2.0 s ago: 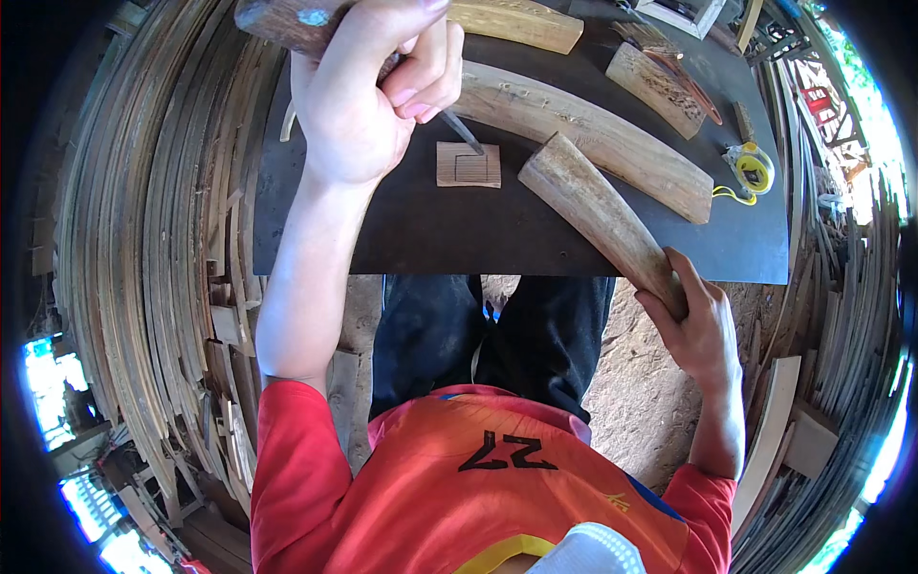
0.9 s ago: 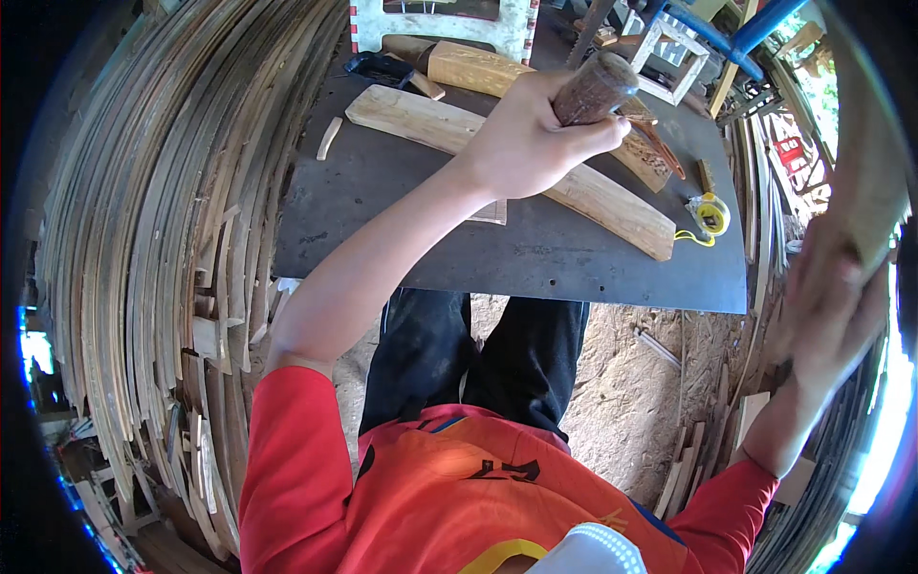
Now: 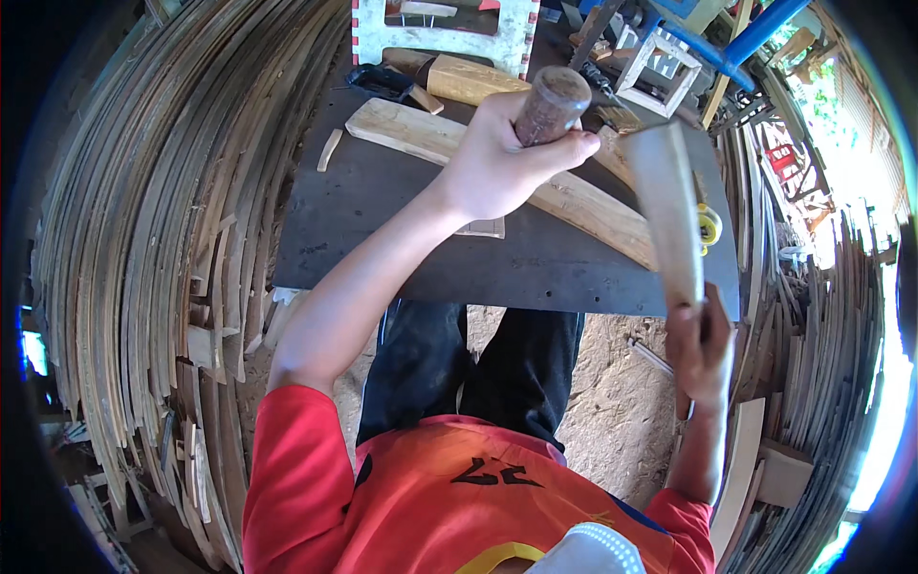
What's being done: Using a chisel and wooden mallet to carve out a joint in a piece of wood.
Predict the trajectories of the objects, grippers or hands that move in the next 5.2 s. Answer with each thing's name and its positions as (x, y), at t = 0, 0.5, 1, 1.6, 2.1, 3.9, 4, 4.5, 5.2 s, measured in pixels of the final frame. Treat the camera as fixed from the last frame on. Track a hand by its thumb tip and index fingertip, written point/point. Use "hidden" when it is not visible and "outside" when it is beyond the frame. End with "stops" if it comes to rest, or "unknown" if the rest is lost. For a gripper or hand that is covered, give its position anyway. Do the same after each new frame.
chisel with wooden handle: (545, 115) (413, 141) (369, 138) (418, 110) (490, 101) (573, 135) (577, 134) (417, 99) (424, 103)
tapered wooden mallet club: (674, 237) (569, 268) (564, 269) (563, 269) (564, 268) (685, 150) (734, 169) (565, 274) (560, 274)
left hand: (591, 145)/(563, 156) (474, 138)/(456, 155) (336, 82)/(331, 112) (463, 89)/(446, 120) (540, 110)/(518, 130) (612, 167)/(593, 168) (608, 165)/(587, 167) (469, 95)/(452, 117) (476, 88)/(453, 116)
right hand: (681, 305)/(679, 299) (598, 332)/(622, 298) (598, 335)/(621, 298) (596, 334)/(619, 298) (595, 335)/(619, 298) (743, 285)/(750, 239) (744, 289)/(745, 240) (602, 336)/(619, 306) (595, 337)/(616, 303)

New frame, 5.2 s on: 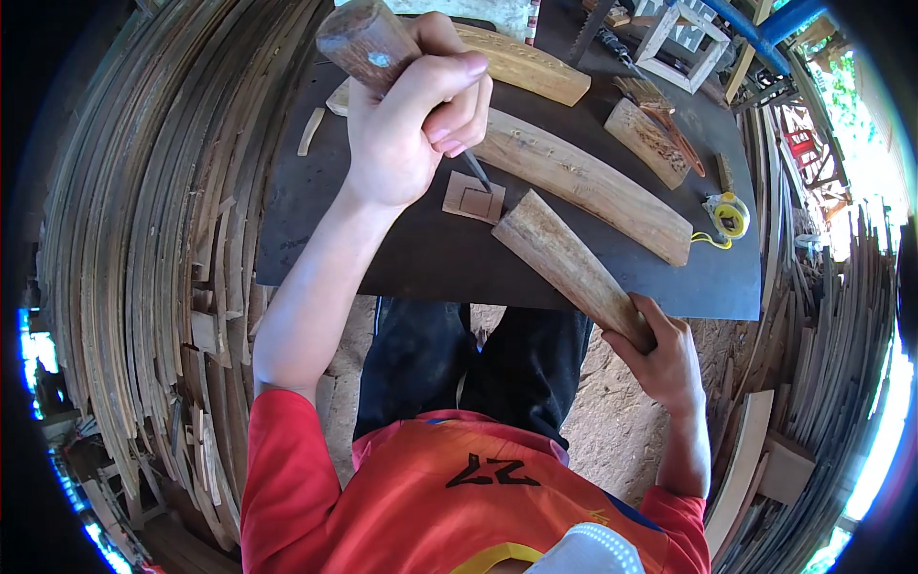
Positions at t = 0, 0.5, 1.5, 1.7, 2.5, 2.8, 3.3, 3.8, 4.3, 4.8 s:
chisel with wooden handle: (392, 75) (413, 73) (529, 63) (584, 84) (567, 81) (482, 104) (384, 65) (392, 86) (386, 104) (533, 236)
tapered wooden mallet club: (571, 265) (571, 265) (601, 248) (846, 220) (861, 190) (609, 224) (567, 261) (611, 226) (542, 266) hidden
small wood block with square marking: (473, 198) (473, 198) (473, 198) (473, 198) (473, 198) (473, 198) (473, 198) (458, 208) (450, 202) (450, 202)
left hand: (460, 52)/(431, 89) (482, 55)/(461, 92) (588, 94)/(546, 110) (625, 127)/(594, 135) (616, 126)/(583, 131) (538, 181)/(497, 170) (442, 57)/(426, 95) (383, 107)/(437, 23) (366, 33)/(436, 52) (572, 346)/(552, 219)
right hand: (607, 338)/(631, 301) (608, 338)/(631, 301) (635, 330)/(656, 296) (820, 301)/(807, 265) (823, 317)/(802, 248) (642, 314)/(660, 291) (610, 330)/(636, 298) (636, 309)/(648, 286) (595, 339)/(616, 293) (590, 338)/(607, 299)

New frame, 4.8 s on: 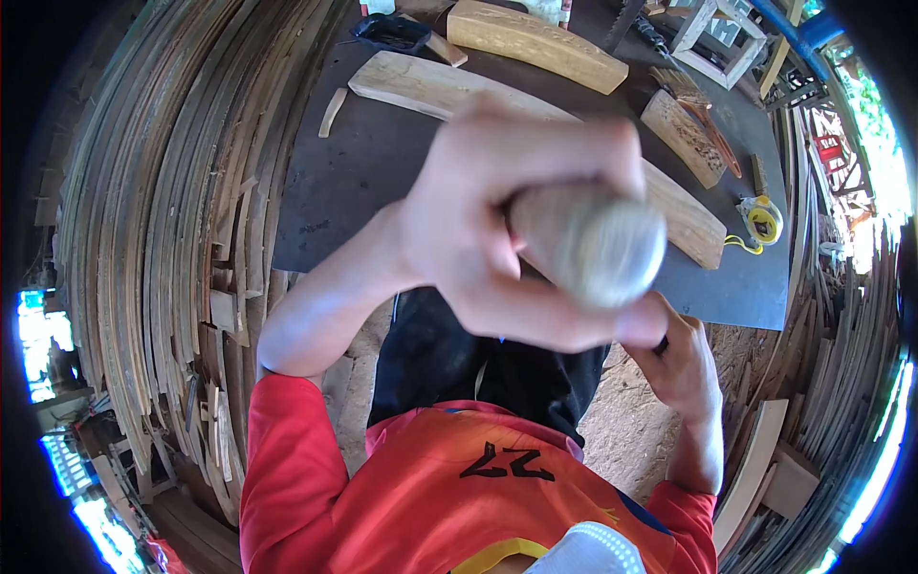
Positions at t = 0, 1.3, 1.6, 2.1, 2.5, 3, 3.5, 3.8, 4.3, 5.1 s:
chisel with wooden handle: (574, 237) (483, 112) (494, 111) (523, 64) (489, 61) (494, 59) (502, 57) (508, 41) (526, 18) (561, 30)
left hand: (608, 362)/(594, 218) (539, 38)/(530, 60) (572, 51)/(533, 82) (639, 83)/(578, 76) (595, 41)/(545, 59) (588, 47)/(542, 60) (607, 50)/(556, 61) (604, 51)/(553, 61) (617, 59)/(561, 73) (636, 88)/(594, 89)
right hand: (617, 338)/(637, 299) (657, 310)/(648, 297) (657, 308)/(648, 297) (657, 310)/(647, 298) (654, 310)/(648, 297) (655, 311)/(646, 298) (655, 312)/(647, 298) (656, 309)/(650, 297) (888, 282)/(885, 222) unknown

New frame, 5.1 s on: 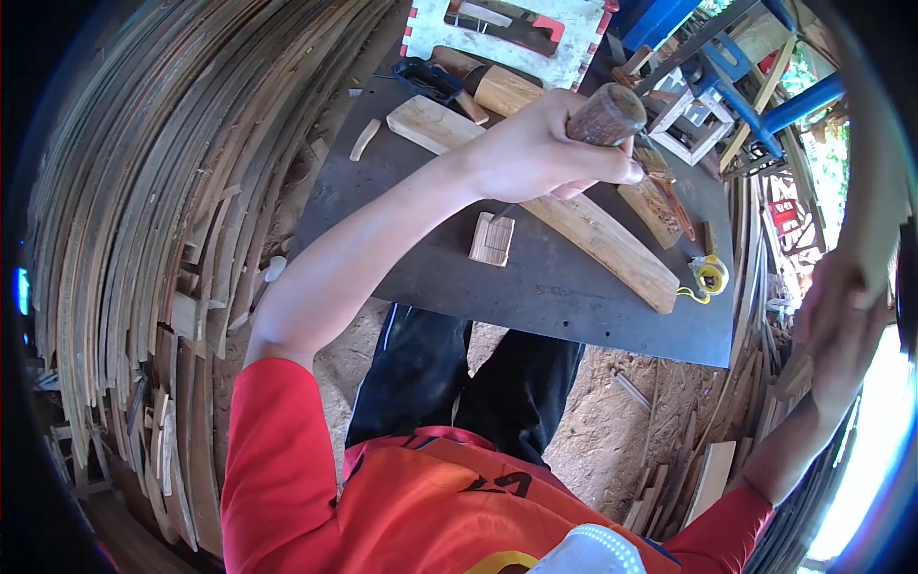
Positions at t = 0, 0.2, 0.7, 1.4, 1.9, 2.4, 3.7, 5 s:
chisel with wooden handle: (591, 126) (583, 126) (598, 136) (601, 140) (599, 139) (600, 146) (510, 103) (407, 136)
tapered wooden mallet club: (868, 215) (693, 140) (875, 231) (812, 188) (633, 271) (546, 300) (591, 261) (534, 299)
left hand: (631, 174)/(604, 172) (624, 177)/(600, 173) (631, 189)/(610, 181) (633, 195)/(618, 186) (624, 195)/(605, 185) (624, 206)/(598, 196) (545, 143)/(515, 143) (355, 41)/(363, 86)
right hand: (857, 281)/(837, 249) (755, 279)/(778, 225) (819, 289)/(811, 252) (756, 295)/(777, 272) (643, 349)/(663, 331) (584, 355)/(610, 322) (610, 334)/(629, 313) (570, 359)/(600, 334)

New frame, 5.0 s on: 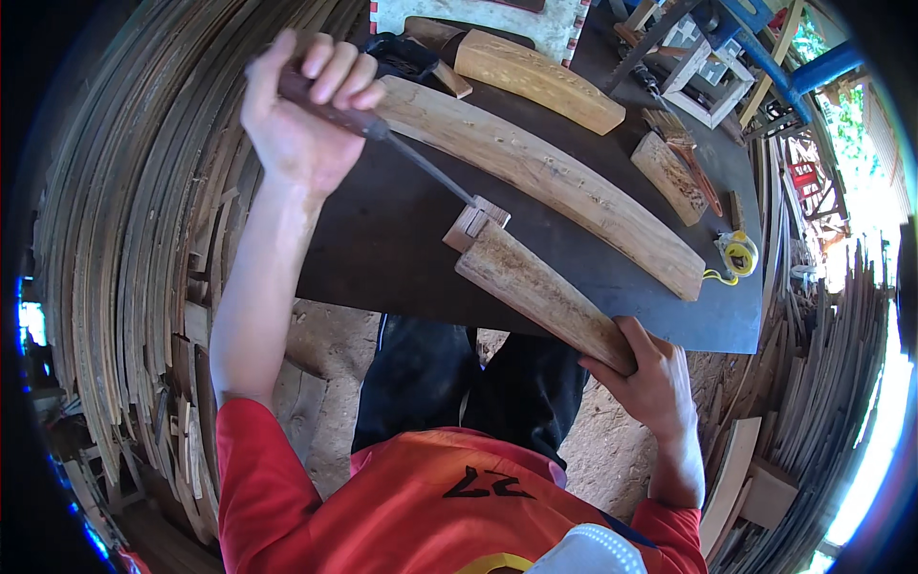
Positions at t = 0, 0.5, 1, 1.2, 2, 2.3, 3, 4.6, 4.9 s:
chisel with wooden handle: (366, 125) (429, 124) (500, 120) (502, 122) (585, 88) (577, 69) (558, 64) (597, 97) (586, 117)
tapered wooden mallet club: (545, 294) (570, 292) (596, 279) (595, 278) (702, 226) (895, 238) (811, 194) (875, 178) (842, 131)
left hand: (287, 30)/(305, 78) outside/(398, 26) (597, 54)/(542, 75) (596, 55)/(543, 76) (647, 139)/(592, 156) (642, 114)/(595, 127) (631, 97)/(614, 90) (648, 148)/(611, 147) (632, 169)/(615, 158)
right hand: (586, 363)/(620, 333) (602, 370)/(631, 330) (619, 357)/(647, 324) (618, 357)/(646, 324) (698, 332)/(719, 301) (854, 351)/(853, 283) (791, 336)/(812, 277) (835, 341)/(839, 270) (818, 315)/(858, 236)

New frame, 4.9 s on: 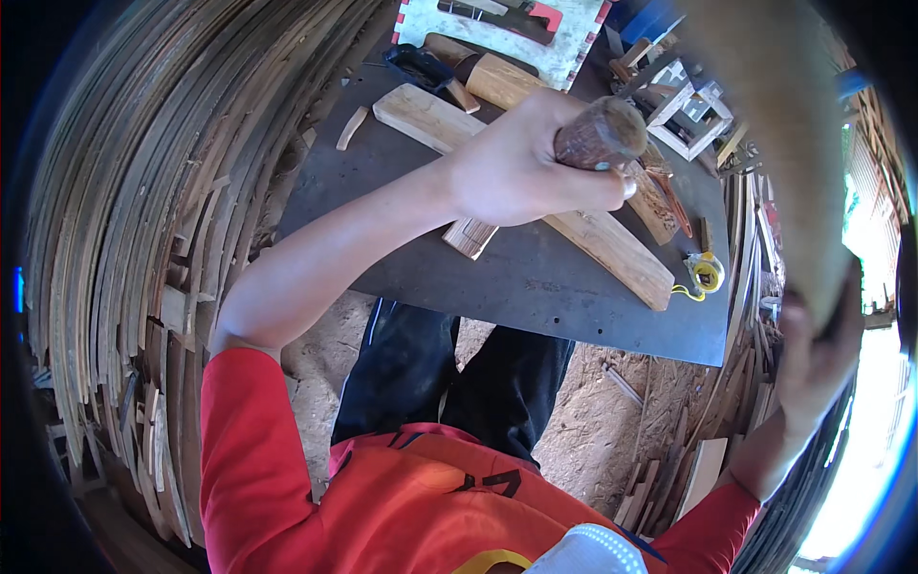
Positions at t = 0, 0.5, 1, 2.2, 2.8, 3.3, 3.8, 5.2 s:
chisel with wooden handle: (588, 141) (591, 139) (594, 137) (575, 127) (418, 75) (480, 86) (505, 113) (529, 116)
tapered wooden mallet club: (796, 158) (665, 145) (832, 180) (535, 283) (527, 285) (632, 251) (616, 256) (619, 256)
left hand: (620, 183)/(608, 174) (617, 172)/(608, 168) (631, 181)/(607, 179) (608, 189)/(579, 185) outside/(377, 10) (516, 36)/(493, 76) (543, 70)/(516, 105) (587, 117)/(556, 121)
right hand: (772, 300)/(810, 243) (720, 302)/(774, 241) (765, 303)/(794, 252) (572, 342)/(602, 311) (565, 345)/(596, 321) (647, 292)/(618, 294) (636, 299)/(609, 295) (637, 301)/(611, 295)

